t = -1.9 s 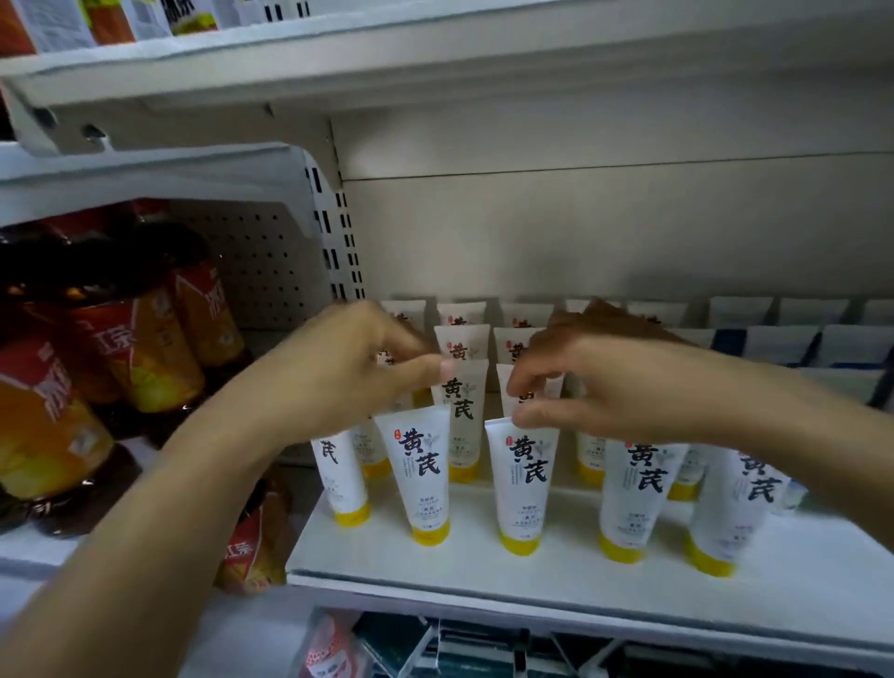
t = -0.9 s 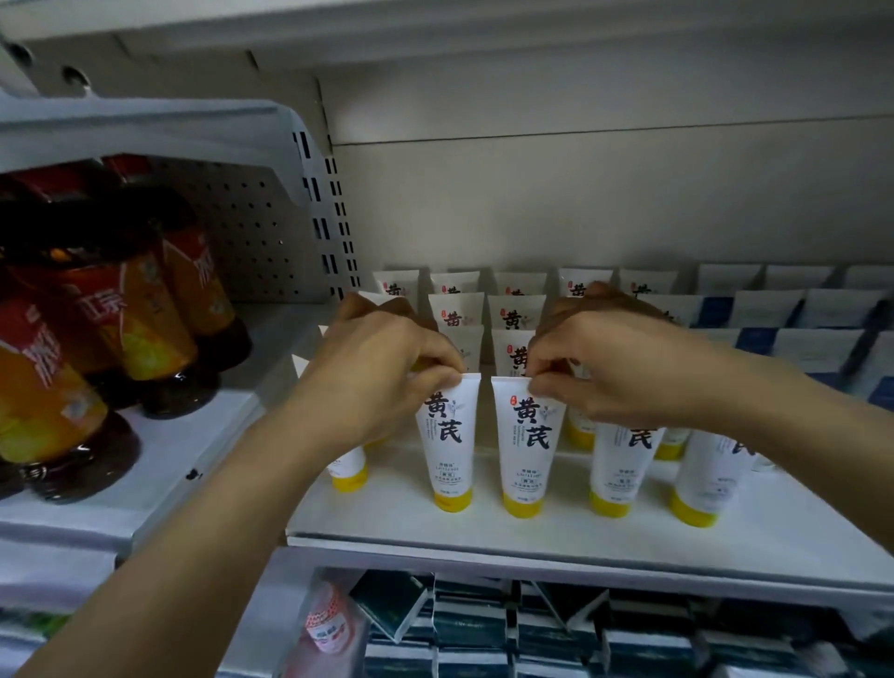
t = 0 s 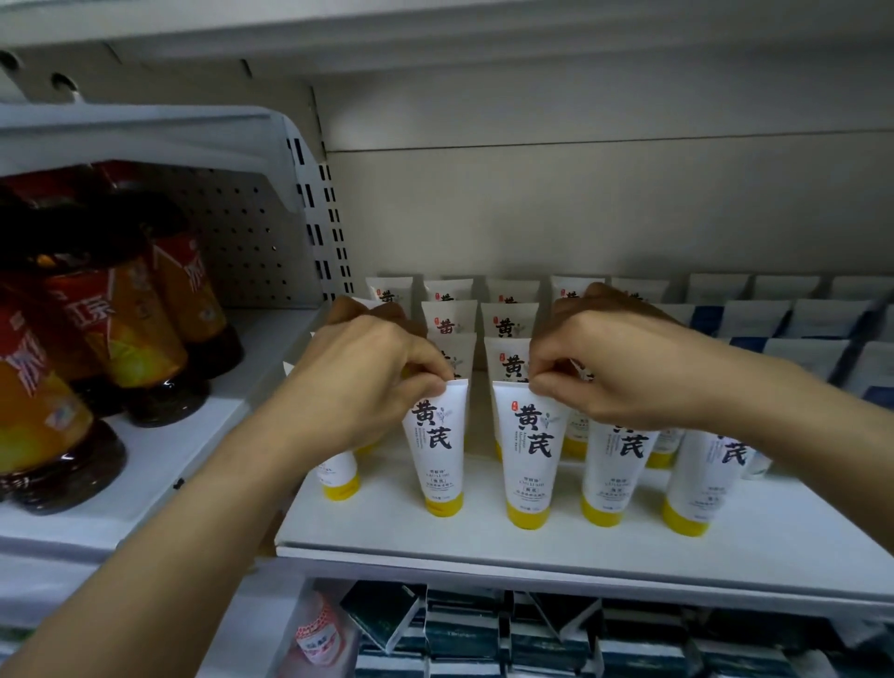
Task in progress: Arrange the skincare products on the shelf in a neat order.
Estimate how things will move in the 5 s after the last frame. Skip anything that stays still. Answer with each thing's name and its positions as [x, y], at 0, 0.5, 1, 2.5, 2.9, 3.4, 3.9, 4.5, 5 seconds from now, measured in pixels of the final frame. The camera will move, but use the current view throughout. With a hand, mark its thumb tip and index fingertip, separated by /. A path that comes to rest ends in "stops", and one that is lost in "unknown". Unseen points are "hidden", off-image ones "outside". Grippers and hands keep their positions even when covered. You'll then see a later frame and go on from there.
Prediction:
white tube with yellow cap: [337, 474] [337, 474] [337, 474] [337, 474] [337, 474] [337, 474] [337, 474] [316, 423] [345, 433]
white tube with yellow cap: [356, 400] [356, 400] [356, 400] [370, 382] [373, 386] [377, 388] [370, 387] [372, 378] [372, 378]
left hand: [445, 378]/[456, 375] [449, 382]/[458, 377] [391, 330]/[417, 306] [359, 330]/[366, 329] [353, 333]/[361, 332] [354, 336]/[365, 328] [303, 346]/[284, 294] [372, 441]/[324, 409] [384, 453]/[346, 421]
right hand: [529, 375]/[546, 398] [529, 375]/[547, 394] [493, 362]/[505, 362] [380, 305]/[397, 308] [381, 304]/[400, 304] [371, 305]/[394, 307] [315, 332]/[338, 338] [317, 381]/[352, 376] [322, 349]/[370, 354]

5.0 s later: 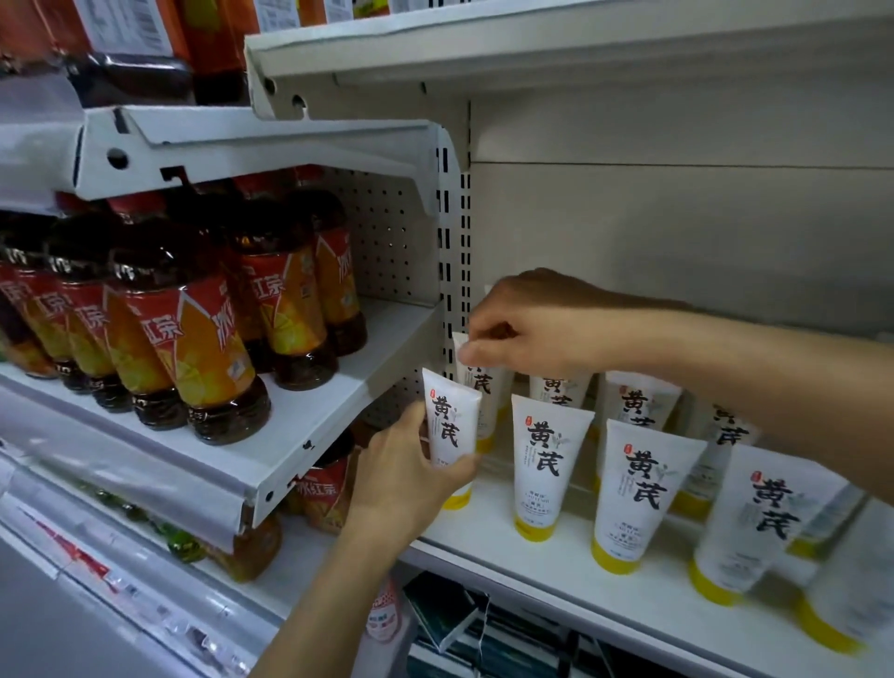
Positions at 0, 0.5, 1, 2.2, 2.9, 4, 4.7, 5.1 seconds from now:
white tube with yellow cap: [451, 433] [457, 436] [456, 437] [456, 435] [462, 448] stops
white tube with yellow cap: [855, 576] [855, 576] [855, 576] [855, 576] [855, 576] [855, 576] [876, 551] outside
left hand: [484, 461]/[450, 420] [488, 460]/[457, 419] [488, 463]/[457, 420] [482, 467]/[423, 412] [572, 539]/[526, 503] [654, 605]/[596, 545] [653, 567]/[599, 495] [652, 564]/[597, 492]
right hand: [449, 351]/[491, 364] [505, 413]/[520, 403] [525, 395]/[542, 402] [539, 380]/[558, 400] [848, 434]/[815, 449] [851, 647]/outside [816, 614]/[867, 581] outside

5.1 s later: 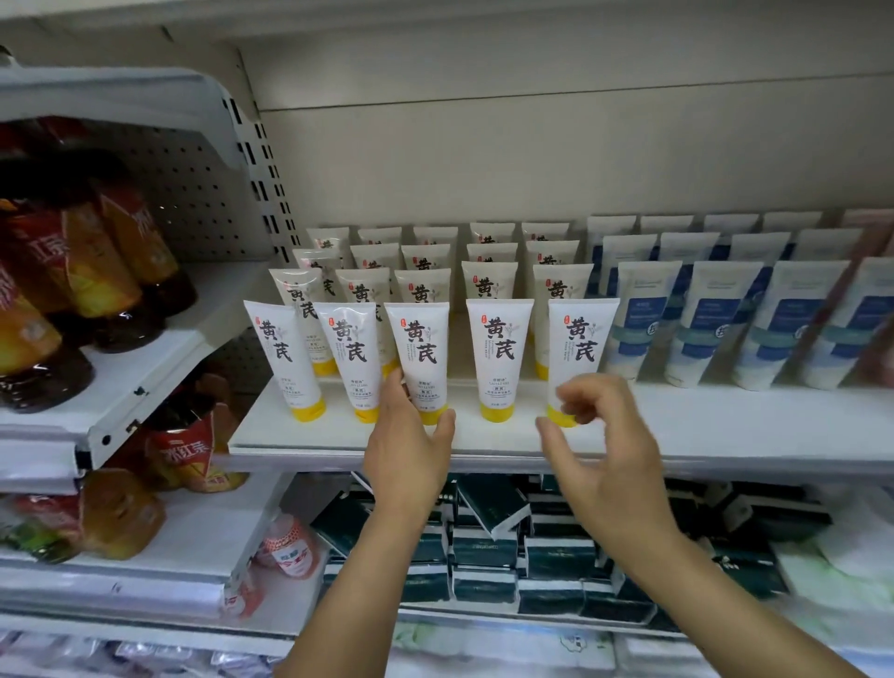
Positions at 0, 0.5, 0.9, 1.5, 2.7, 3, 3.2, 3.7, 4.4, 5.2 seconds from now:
left hand: [448, 407]/[404, 368] [448, 401]/[407, 373] [446, 399]/[409, 377] [439, 422]/[395, 378] [319, 396]/[285, 379] [312, 397]/[254, 377] [330, 407]/[299, 379] [365, 423]/[357, 368] [306, 253]/[321, 241] [348, 267]/[351, 265]
right hand: [542, 419]/[560, 389] [481, 400]/[505, 357] [482, 399]/[508, 371] [493, 431]/[526, 362] [350, 434]/[357, 383] [353, 437]/[356, 388] [359, 437]/[357, 386] [372, 440]/[354, 378] [378, 262]/[363, 259] [416, 260]/[425, 276]

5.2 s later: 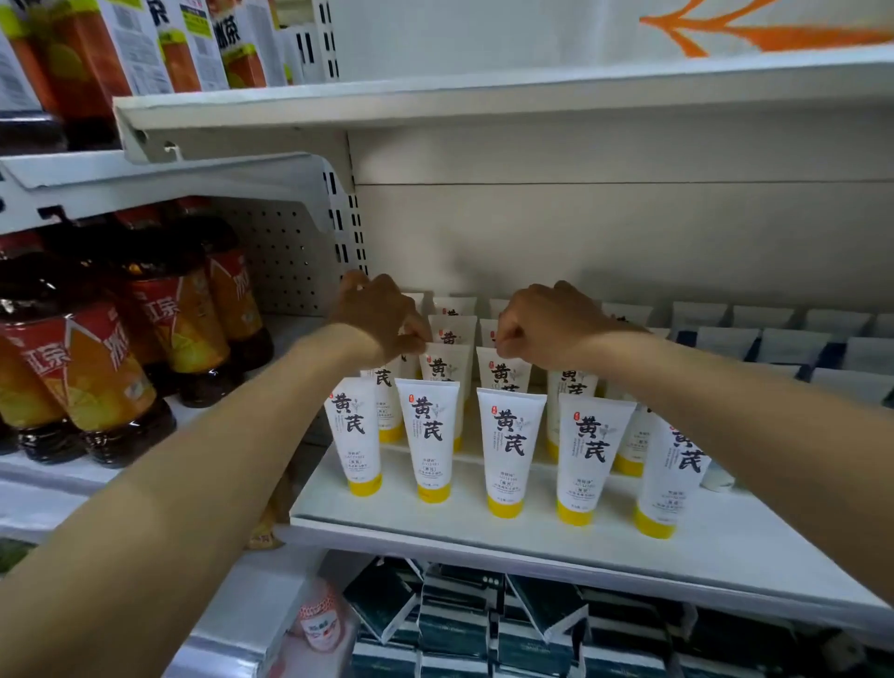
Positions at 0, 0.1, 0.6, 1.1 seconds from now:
left hand: [430, 340]/[430, 336] [430, 339]/[431, 335] [430, 339]/[431, 334] [437, 278]/[454, 266]
right hand: [502, 340]/[513, 359] [504, 338]/[518, 359] [506, 344]/[523, 360] [512, 311]/[510, 325]

